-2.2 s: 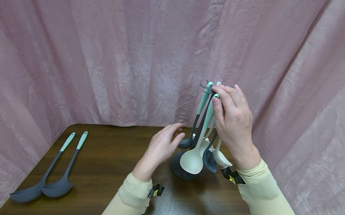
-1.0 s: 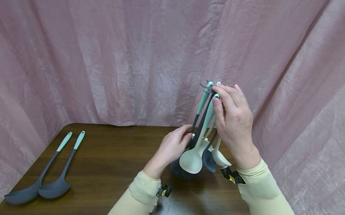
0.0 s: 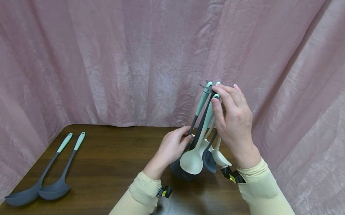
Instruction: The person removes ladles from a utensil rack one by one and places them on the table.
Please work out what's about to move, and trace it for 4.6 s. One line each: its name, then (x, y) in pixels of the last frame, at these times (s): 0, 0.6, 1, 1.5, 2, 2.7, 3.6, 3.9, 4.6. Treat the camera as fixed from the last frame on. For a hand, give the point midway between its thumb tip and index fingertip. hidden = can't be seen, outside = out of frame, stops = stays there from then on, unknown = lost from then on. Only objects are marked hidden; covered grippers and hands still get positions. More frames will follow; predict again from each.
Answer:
gray ladle with mint handle: (195, 119) (193, 119) (192, 119) (192, 118) (191, 118) (190, 116) (187, 115) (186, 115) (184, 116)
left hand: (192, 134) (189, 136) (188, 135) (187, 135) (186, 134) (185, 134) (183, 132) (182, 131) (180, 133)

